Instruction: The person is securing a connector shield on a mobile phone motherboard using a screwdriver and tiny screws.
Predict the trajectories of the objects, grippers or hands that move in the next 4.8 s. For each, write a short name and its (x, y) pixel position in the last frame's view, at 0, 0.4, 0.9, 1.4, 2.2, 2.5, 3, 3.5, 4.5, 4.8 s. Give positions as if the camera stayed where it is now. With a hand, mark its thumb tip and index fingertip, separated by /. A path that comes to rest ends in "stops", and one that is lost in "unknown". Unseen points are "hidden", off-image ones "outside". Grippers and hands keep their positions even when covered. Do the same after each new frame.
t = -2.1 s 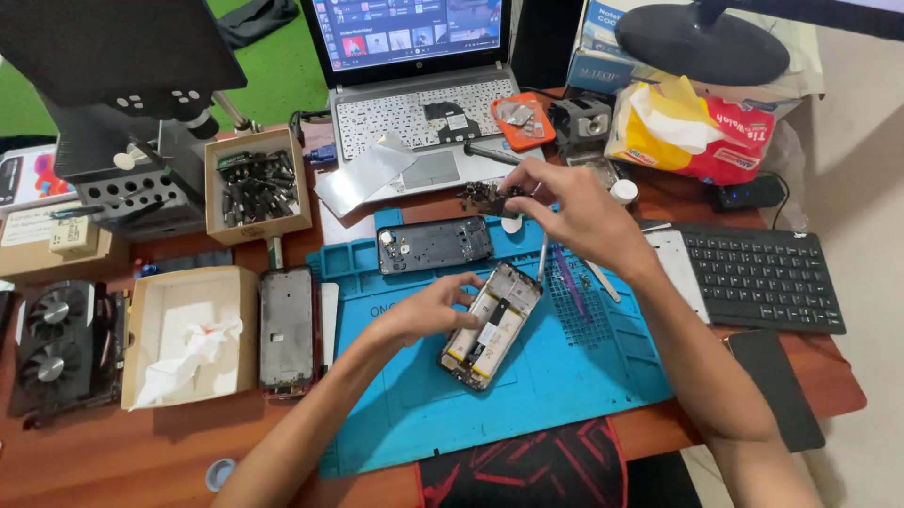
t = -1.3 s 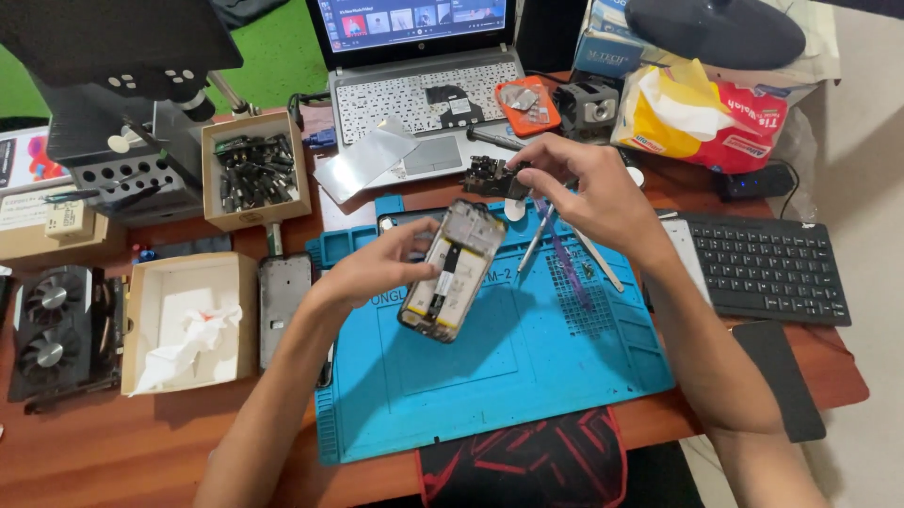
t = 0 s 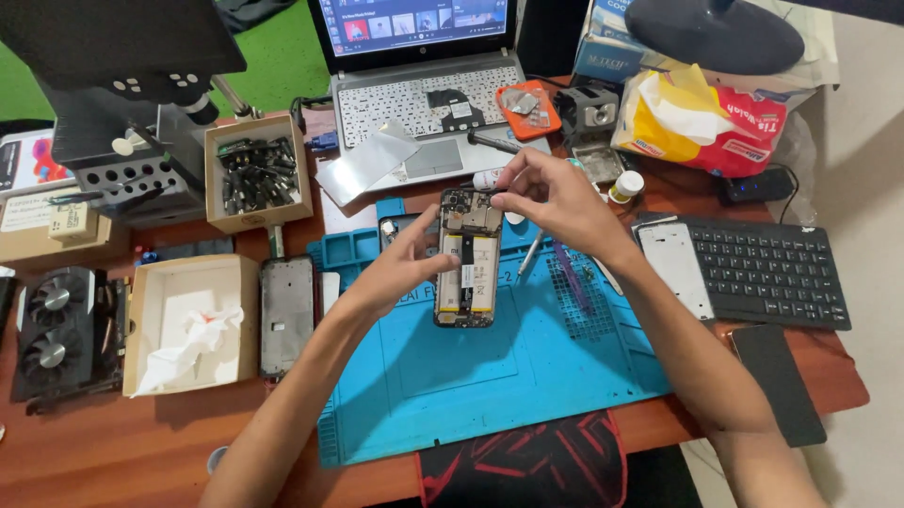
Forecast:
opened phone chassis with battery: (468, 262) (466, 274) (459, 276) (459, 284) (461, 284) (454, 266) (452, 262) (452, 263) stops
phone motherboard: (470, 210) (464, 223) (459, 222) (463, 232) (466, 229) (450, 212) (445, 207) (448, 210) stops
left hand: (458, 258)/(440, 199) (457, 228)/(458, 200) (464, 225)/(456, 198) (455, 239)/(470, 212) (463, 239)/(475, 215) (449, 222)/(458, 196) (442, 218)/(455, 189) (447, 222)/(457, 188) (452, 225)/(467, 196) (452, 226)/(467, 199)
right hand: (493, 203)/(494, 184) (487, 211)/(493, 195) (481, 215)/(481, 206) (486, 225)/(493, 209) (468, 219)/(464, 218) (472, 216)/(472, 217) (473, 227)/(465, 209) (466, 230)/(464, 215) (461, 235)/(460, 226) (459, 237)/(458, 225)

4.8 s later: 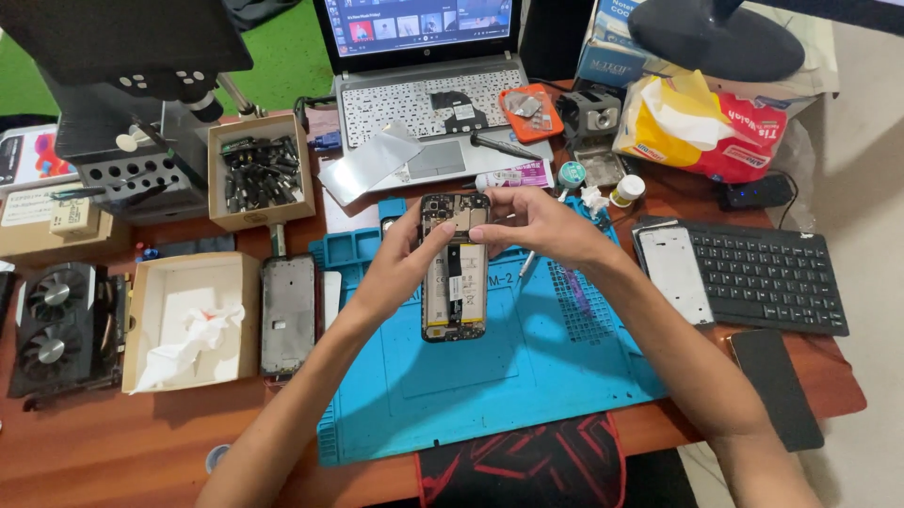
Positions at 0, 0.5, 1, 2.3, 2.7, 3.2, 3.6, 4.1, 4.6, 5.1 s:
opened phone chassis with battery: (455, 268) (453, 270) (452, 270) (457, 273) (455, 267) (453, 234) (444, 270) (442, 221) (478, 319) (478, 332)
phone motherboard: (455, 214) (454, 217) (453, 214) (458, 218) (452, 210) (454, 180) (481, 226) (486, 241) (479, 365) (481, 376)
left hand: (454, 225)/(469, 199) (453, 225)/(471, 202) (451, 224)/(464, 196) (458, 228)/(469, 202) (451, 220)/(464, 199) (460, 251)/(442, 187) (443, 281)/(455, 232) (396, 185)/(415, 191) (488, 278)/(487, 285) (470, 302)/(467, 303)
right hand: (461, 237)/(460, 225) (456, 236)/(457, 226) (458, 231)/(460, 226) (456, 240)/(448, 231) (468, 223)/(462, 226) (481, 191)/(473, 200) (495, 171)/(472, 176) (488, 212)/(477, 182) (482, 196)/(493, 212) (402, 226)/(408, 226)

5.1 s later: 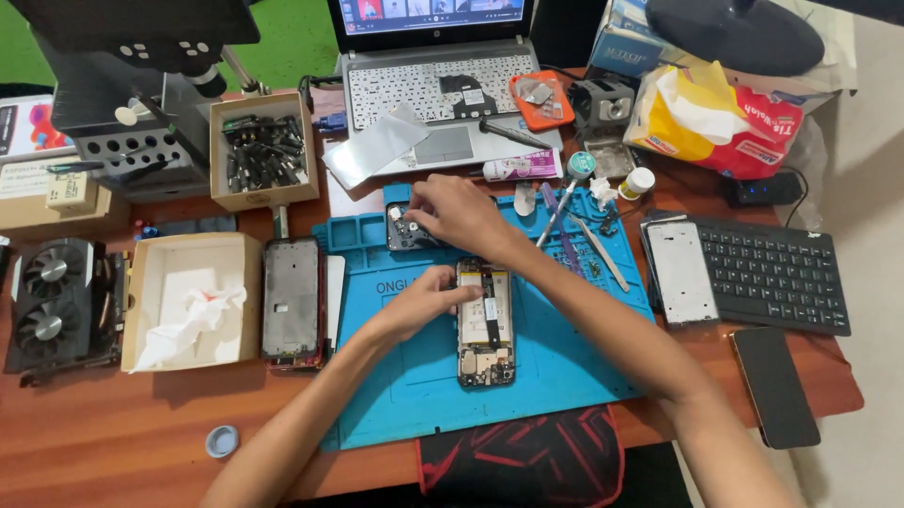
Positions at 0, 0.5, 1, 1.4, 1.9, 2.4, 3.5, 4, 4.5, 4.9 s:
small black connector shield: (395, 223) (394, 224) (408, 221) (423, 218) (492, 220) (482, 241) (487, 229) (479, 248) (469, 251) (473, 254)
left hand: (478, 292)/(474, 294) (488, 288)/(488, 287) (487, 285)/(477, 263) (462, 300)/(489, 289) (470, 310)/(503, 286) (480, 295)/(490, 276) (475, 291)/(488, 278) (475, 282)/(488, 273) stops
right hand: (410, 214)/(417, 214) (391, 224)/(411, 223) (394, 218)/(408, 219) (422, 196)/(433, 199) (509, 198)/(502, 211) (499, 249)/(494, 244) (492, 249)/(485, 237) (479, 235)/(474, 234) (490, 247)/(484, 237) (493, 244)/(483, 241)

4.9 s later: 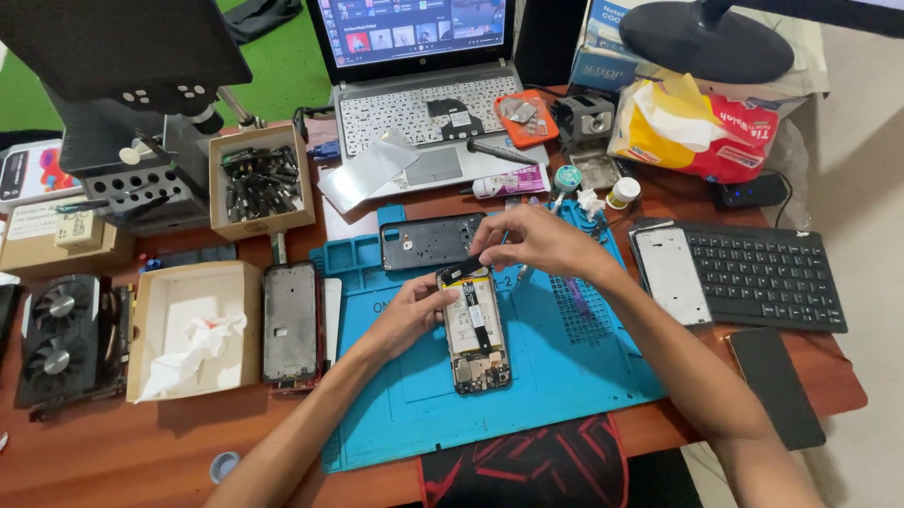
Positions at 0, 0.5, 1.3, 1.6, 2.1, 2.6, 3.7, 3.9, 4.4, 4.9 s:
left hand: (469, 292)/(476, 283) (467, 293)/(474, 282) (452, 270)/(471, 277) (450, 273)/(468, 278) (451, 269)/(469, 278) (450, 269)/(467, 282) (464, 284)/(466, 299) (465, 284)/(467, 299) (460, 285)/(457, 281) (452, 287)/(452, 283)
right hand: (480, 258)/(471, 256) (484, 267)/(484, 264) (483, 257)/(485, 254) (471, 263)/(475, 272) (472, 262)/(477, 273) (460, 269)/(466, 276) (504, 222)/(503, 224) (543, 176)/(550, 177) (560, 148)/(559, 151) (507, 152)/(501, 149)

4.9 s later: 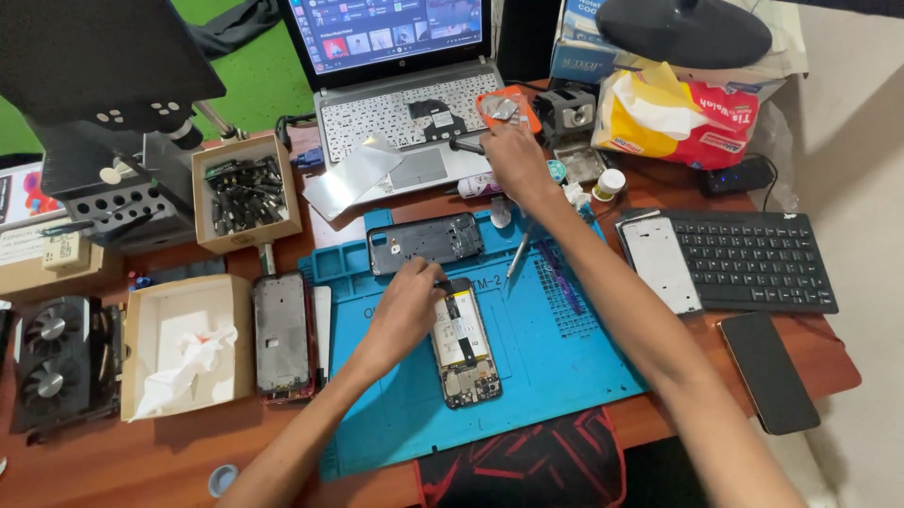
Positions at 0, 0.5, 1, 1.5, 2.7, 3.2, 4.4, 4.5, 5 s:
black precision screwdriver: (477, 148) (485, 124) (459, 171) (449, 189) (440, 200) (467, 230) (462, 270) (462, 273) (457, 277)
left hand: (442, 289)/(441, 286) (440, 298)/(455, 287) (454, 336)/(459, 298) (417, 259)/(426, 250) (414, 245)/(419, 244) (438, 289)/(435, 281) (393, 249)/(393, 247) (394, 243)/(392, 240) (423, 246)/(415, 244)
right hand: (492, 150)/(486, 148) (486, 135)/(487, 119) (452, 179)/(451, 162) (442, 195)/(442, 180) (433, 215)/(432, 195) (472, 241)/(484, 196) (460, 272)/(466, 264) (460, 273)/(467, 262) (460, 281)/(455, 270)

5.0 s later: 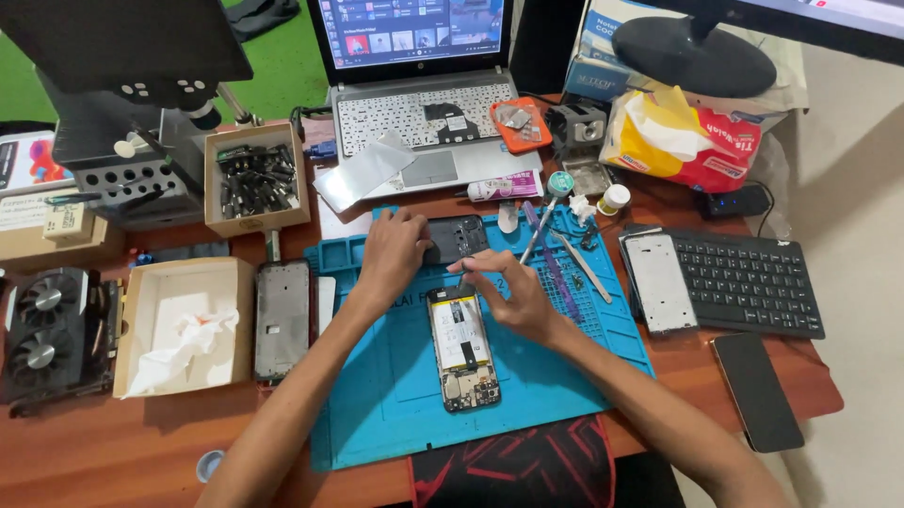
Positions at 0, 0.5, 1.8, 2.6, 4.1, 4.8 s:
black precision screwdriver: (465, 274) (463, 276) (467, 265) (466, 203) (468, 204) (454, 258)
left hand: (427, 244)/(420, 242) (429, 240)/(423, 242) (400, 240)/(402, 241) (440, 248)/(441, 242) (442, 244)/(444, 238) (392, 196)/(393, 191)
right hand: (466, 278)/(463, 267) (463, 280)/(462, 272) (465, 267)/(472, 244) (475, 194)/(495, 170) (474, 199)/(494, 171) (456, 255)/(459, 234)

